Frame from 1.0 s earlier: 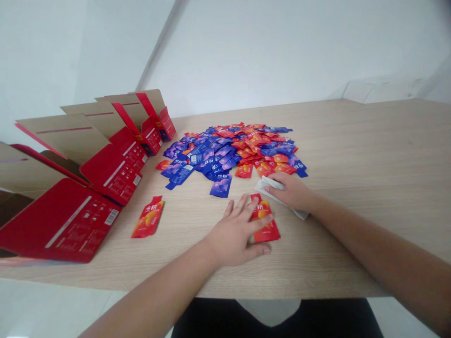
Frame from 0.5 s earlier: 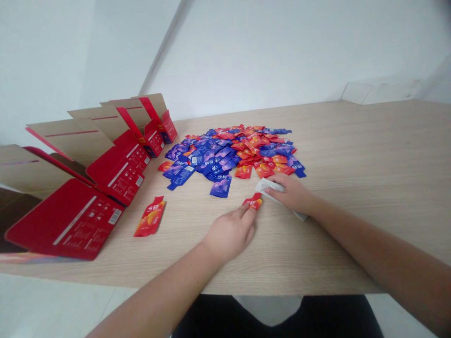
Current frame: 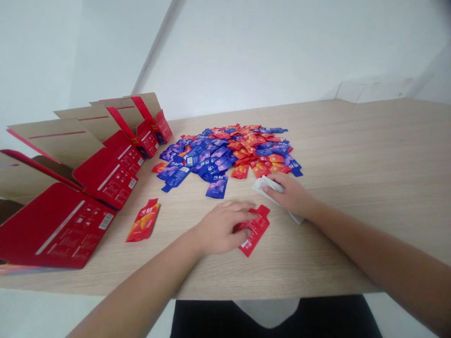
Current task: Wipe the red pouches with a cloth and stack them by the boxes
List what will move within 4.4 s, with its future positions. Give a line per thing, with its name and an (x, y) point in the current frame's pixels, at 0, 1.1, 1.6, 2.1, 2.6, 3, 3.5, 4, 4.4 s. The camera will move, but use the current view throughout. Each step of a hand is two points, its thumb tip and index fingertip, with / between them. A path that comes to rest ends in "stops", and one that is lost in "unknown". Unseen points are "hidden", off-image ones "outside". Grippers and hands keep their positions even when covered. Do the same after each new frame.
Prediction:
white cloth: (270, 188) (262, 210) (266, 192) (263, 200) (261, 202) (260, 203) (266, 224) (270, 185) (264, 217)
red pouch: (253, 230) (258, 221) (258, 215) (261, 218) (257, 207) (261, 217) (257, 206) (261, 211) (258, 208)
left hand: (251, 233)/(262, 217) (263, 238)/(252, 190) (264, 243)/(253, 191) (268, 243)/(253, 192) (269, 241)/(252, 185) (270, 240)/(249, 186) (271, 239)/(250, 189) stops
right hand: (264, 188)/(263, 184) (267, 214)/(257, 210) (267, 196)/(261, 191) (265, 205)/(258, 202) unknown

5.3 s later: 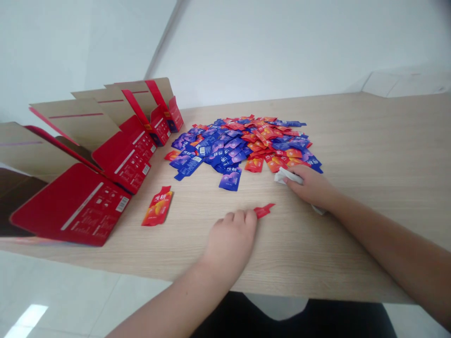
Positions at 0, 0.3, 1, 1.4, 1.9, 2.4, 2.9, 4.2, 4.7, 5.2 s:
white cloth: (289, 177) (288, 178) (288, 177) (306, 175) (306, 174) (304, 173) (304, 172) (289, 184) (285, 185) (285, 184)
red pouch: (262, 211) (195, 212) (165, 191) (154, 204) stops
red pouch: hidden hidden hidden hidden hidden hidden (254, 137) (281, 208) (280, 208) (286, 210)
left hand: (246, 225)/(250, 218) (191, 212)/(186, 212) (170, 201)/(173, 190) (254, 205)/(258, 189) (273, 162)/(267, 156) (267, 152)/(257, 144) (267, 154)/(261, 148) (284, 225)/(272, 181) (284, 228)/(272, 184) (283, 216)/(287, 202)
right hand: (284, 180)/(281, 177) (284, 180)/(282, 178) (284, 180)/(281, 178) (300, 165)/(300, 163) (301, 164)/(299, 163) (299, 165)/(296, 163) (298, 164)/(295, 164) (287, 191)/(284, 188) (286, 190)/(280, 187) (287, 188)/(281, 183)

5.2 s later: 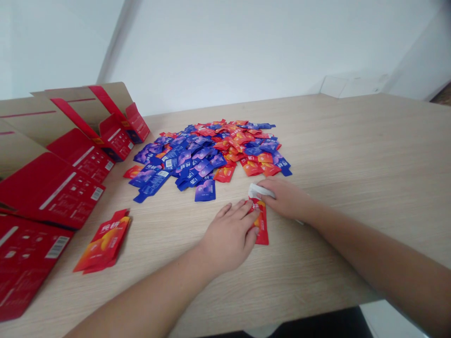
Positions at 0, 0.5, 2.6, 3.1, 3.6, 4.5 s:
white cloth: (259, 192) (260, 192) (259, 225) (261, 195) (258, 224) hidden
left hand: (257, 230)/(261, 213) (272, 255)/(264, 217) (263, 242)/(242, 195) (263, 242)/(241, 194) (262, 244)/(245, 193) (263, 241)/(239, 195)
right hand: (261, 196)/(255, 191) (261, 196)/(256, 193) (267, 233)/(258, 234) (261, 201)/(256, 197) (261, 231)/(254, 227) unknown

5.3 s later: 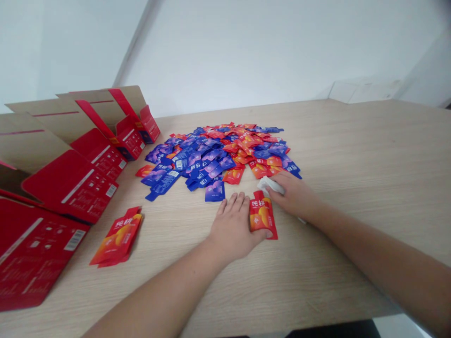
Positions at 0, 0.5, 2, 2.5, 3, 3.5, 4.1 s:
white cloth: (271, 186) (262, 198) (273, 190) (264, 215) (268, 193) (264, 231) (265, 194)
red pouch: (262, 216) (263, 219) (261, 223) (262, 226) (261, 222) (258, 218) (261, 220)
left hand: (272, 233)/(250, 198) (273, 234)/(250, 198) (272, 250)/(253, 199) (275, 251)/(253, 196) (270, 241)/(253, 198) (267, 241)/(245, 197) (266, 237)/(252, 200)
right hand: (267, 191)/(266, 187) (261, 204)/(258, 199) (271, 195)/(268, 183) (264, 219)/(255, 214) (268, 196)/(261, 187) (265, 239)/(256, 235) (262, 196)/(257, 193)

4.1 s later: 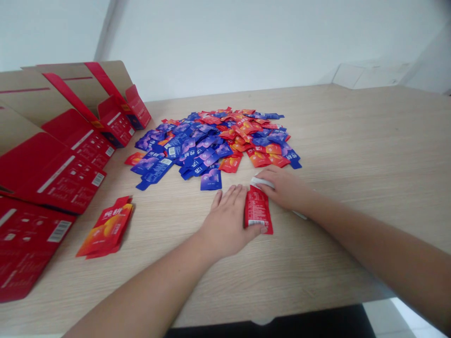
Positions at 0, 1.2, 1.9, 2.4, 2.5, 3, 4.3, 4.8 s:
white cloth: (262, 183) (266, 187) (265, 205) (269, 186) (273, 202) (266, 190) (274, 180) (274, 179)
red pouch: (258, 209) (262, 208) (262, 209) (263, 207) (263, 208) (263, 208) (234, 214) (98, 205)
left hand: (263, 227)/(248, 190) (266, 244)/(259, 199) (269, 236)/(254, 183) (267, 231)/(257, 185) (268, 232)/(257, 186) (268, 234)/(254, 185) (245, 230)/(251, 213) (102, 208)/(79, 194)
right hand: (259, 185)/(254, 182) (261, 190)/(258, 185) (263, 214)/(256, 208) (263, 190)/(263, 186) (265, 205)/(262, 200) (260, 194)/(258, 189) (268, 180)/(268, 176) (267, 180)/(268, 176)

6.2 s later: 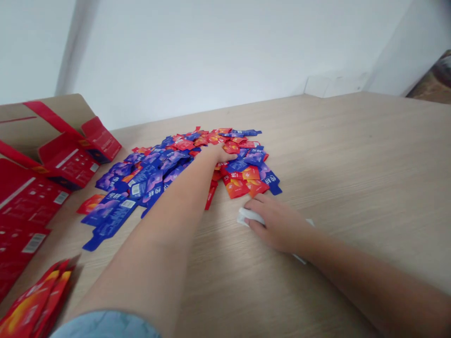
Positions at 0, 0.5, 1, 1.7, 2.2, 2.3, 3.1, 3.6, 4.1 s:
white cloth: (249, 217) (249, 216) (249, 216) (251, 216) outside (223, 302) (247, 214) (246, 217) (236, 281)
red pouch: hidden (216, 142) (214, 137) (218, 221) (177, 213) (178, 211) (222, 273) (228, 281) (229, 275)
red pouch: hidden hidden hidden (199, 275) (196, 280) (201, 263) (220, 204) stops
left hand: (239, 157)/(222, 143) (224, 144)/(215, 144) (205, 134)/(206, 135) (198, 234)/(210, 224) (154, 217)/(161, 214) (154, 218)/(161, 216) (225, 332)/(227, 281) (243, 336)/(243, 260) (242, 327)/(224, 226)
right hand: (249, 220)/(245, 213) (248, 219)/(243, 210) (248, 219)/(242, 207) (248, 219)/(245, 209) outside (209, 330)/(195, 285) (240, 215)/(240, 204) (240, 217)/(242, 207) (242, 287)/(229, 279)

